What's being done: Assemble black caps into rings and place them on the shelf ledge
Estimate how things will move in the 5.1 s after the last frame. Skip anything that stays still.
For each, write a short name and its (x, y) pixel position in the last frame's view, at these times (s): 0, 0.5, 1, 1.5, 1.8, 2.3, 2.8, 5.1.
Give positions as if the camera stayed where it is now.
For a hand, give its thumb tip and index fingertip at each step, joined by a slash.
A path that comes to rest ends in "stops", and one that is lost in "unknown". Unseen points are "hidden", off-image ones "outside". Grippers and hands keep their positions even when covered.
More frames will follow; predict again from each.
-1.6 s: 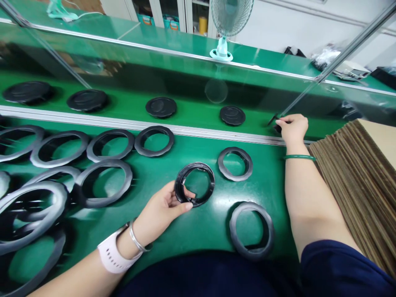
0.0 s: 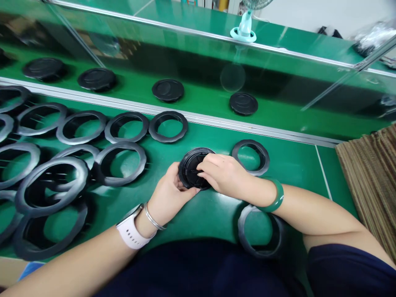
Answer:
black plastic ring: (197, 169) (198, 169) (196, 171) (193, 176) (195, 177) (192, 178) (194, 181) (244, 93)
black plastic ring: (250, 158) (250, 158) (250, 158) (250, 158) (250, 158) (250, 158) (250, 158) (203, 174)
black round cap: (197, 169) (199, 169) (196, 171) (193, 176) (195, 177) (193, 178) (194, 180) (245, 93)
left hand: (201, 188)/(189, 171) (201, 188)/(188, 171) (204, 191)/(188, 165) (198, 180)/(190, 164) (197, 179)/(190, 163) (194, 177)/(190, 167) (195, 179)/(190, 170) (199, 225)/(205, 164)
right hand: (200, 173)/(199, 171) (203, 171)/(193, 164) (205, 155)/(199, 152) (200, 162)/(198, 156) (201, 163)/(201, 158) (193, 180)/(195, 158) (196, 180)/(198, 162) unknown

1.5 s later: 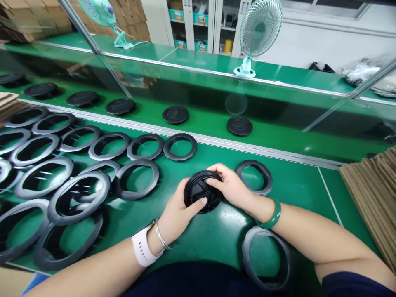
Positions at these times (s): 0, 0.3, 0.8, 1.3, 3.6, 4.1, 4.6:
black plastic ring: (204, 191) (205, 193) (204, 193) (204, 195) (250, 129) stops
black plastic ring: (254, 178) (254, 178) (254, 178) (254, 178) (209, 191) (213, 192) (208, 197)
black round cap: (204, 191) (205, 193) (204, 193) (204, 195) (250, 128) stops
left hand: (205, 197)/(198, 181) (204, 196)/(198, 181) (202, 194)/(197, 184) (202, 196)/(198, 187) (206, 243)/(212, 182) (206, 212)/(212, 206) (202, 203)/(208, 198)
right hand: (207, 180)/(206, 174) (208, 180)/(208, 176) (200, 197)/(202, 176) (203, 197)/(205, 180) unknown

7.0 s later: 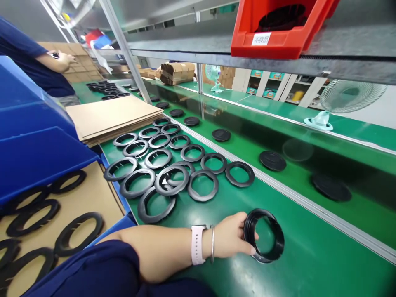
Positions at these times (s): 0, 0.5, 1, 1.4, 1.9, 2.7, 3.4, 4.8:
black plastic ring: (264, 235) (265, 230) (265, 234) (263, 227) (264, 228) (264, 229) (270, 228) (265, 238)
black round cap: hidden hidden (277, 231) (271, 228) (270, 229) (268, 231) (269, 228) (265, 238)
left hand: (261, 265)/(252, 232) (256, 251)/(250, 230) (260, 255)/(257, 245) (261, 252)/(251, 223) (262, 253)/(251, 225) (261, 255)/(251, 226) (262, 253)/(249, 221) (258, 237)/(250, 222)

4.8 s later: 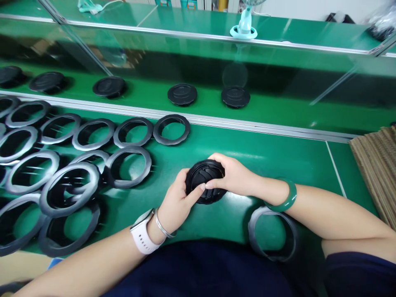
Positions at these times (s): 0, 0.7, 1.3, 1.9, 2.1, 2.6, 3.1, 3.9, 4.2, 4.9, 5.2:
black plastic ring: (206, 181) (288, 106) (284, 109) stops
black plastic ring: (273, 233) (273, 233) (279, 231) (226, 183) (223, 183) (227, 185) (227, 184) (227, 184) (224, 186) (250, 200) (250, 200)
black round cap: (206, 181) (288, 107) (284, 109) stops
black plastic ring: (133, 133) (133, 133) (133, 133) (133, 133) (133, 133) (133, 133) (133, 133) (133, 133) (127, 134) (158, 182) (158, 182)
black plastic ring: (128, 167) (128, 167) (128, 167) (128, 167) (128, 167) (128, 167) (128, 167) (129, 173) (146, 177) (186, 186) (186, 186)
black plastic ring: (70, 189) (70, 189) (70, 189) (70, 189) (70, 189) (70, 189) (7, 224) hidden hidden hidden hidden
left hand: (203, 183)/(197, 173) (208, 189)/(206, 177) (226, 232)/(260, 245) (213, 180)/(216, 188) (213, 183)/(217, 190) (217, 206)/(232, 194) (107, 193)/(93, 168) (156, 199)/(137, 168) (162, 151)/(148, 128) (156, 170)/(145, 141) (118, 159)/(106, 142)
right hand: (205, 186)/(206, 168) (277, 112)/(282, 103) (258, 115)/(254, 117) (260, 116)/(256, 116) (258, 117)/(254, 118) (258, 119)/(257, 121) (268, 133)/(266, 131) (253, 148)/(248, 136) (218, 193)/(207, 169) (248, 152)/(242, 140) (242, 155)/(237, 145)

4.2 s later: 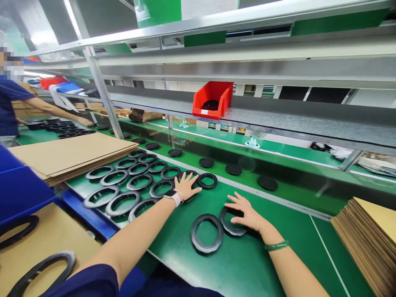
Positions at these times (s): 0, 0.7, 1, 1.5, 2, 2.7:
black plastic ring: (234, 220) (250, 232) stops
black plastic ring: (189, 177) (212, 189) stops
black plastic ring: (171, 173) (171, 173) (172, 174) (197, 177) (201, 175) (196, 168)
black plastic ring: (189, 198) (207, 212) stops
black plastic ring: (162, 189) (162, 189) (163, 189) (188, 193) (194, 193) (194, 193)
black plastic ring: (144, 212) (144, 212) (144, 212) (166, 212) (174, 209) (168, 201)
left hand: (202, 189)/(199, 176) (202, 193)/(200, 180) (179, 187)/(177, 178) (201, 192)/(202, 181) (209, 195)/(211, 182) (166, 177)/(163, 171)
right hand: (230, 223)/(225, 206) (250, 201)/(248, 196) (247, 203)/(245, 199) stops

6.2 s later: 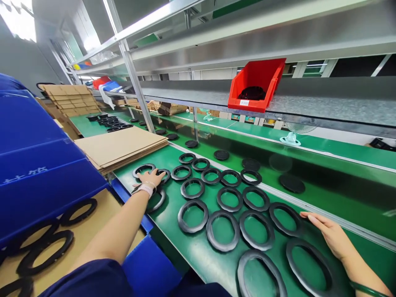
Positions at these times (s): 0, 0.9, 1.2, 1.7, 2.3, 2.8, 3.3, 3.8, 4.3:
black round cap: hidden outside outside outside outside outside (388, 228) (323, 207) (285, 231)
black plastic ring: (251, 177) (251, 177) (278, 180) (336, 193) (321, 228) (314, 227) (305, 225) (294, 226) (305, 226)
black plastic ring: (152, 200) (169, 192) stops
left hand: (168, 174)/(161, 170) (203, 189)/(197, 173) (257, 182)/(254, 174) (276, 185)/(272, 186) (280, 238)/(279, 233) (281, 253)/(268, 239) (285, 254)/(273, 239) (278, 256)/(271, 245) (281, 254)/(271, 230)
right hand: (308, 217)/(301, 214) (307, 215)/(299, 211) (306, 215)/(298, 211) (307, 213)/(299, 209) (309, 210)/(304, 210) (387, 219)/outside (391, 222)/(393, 226) (328, 205)/(326, 205) (295, 239)/(288, 233)

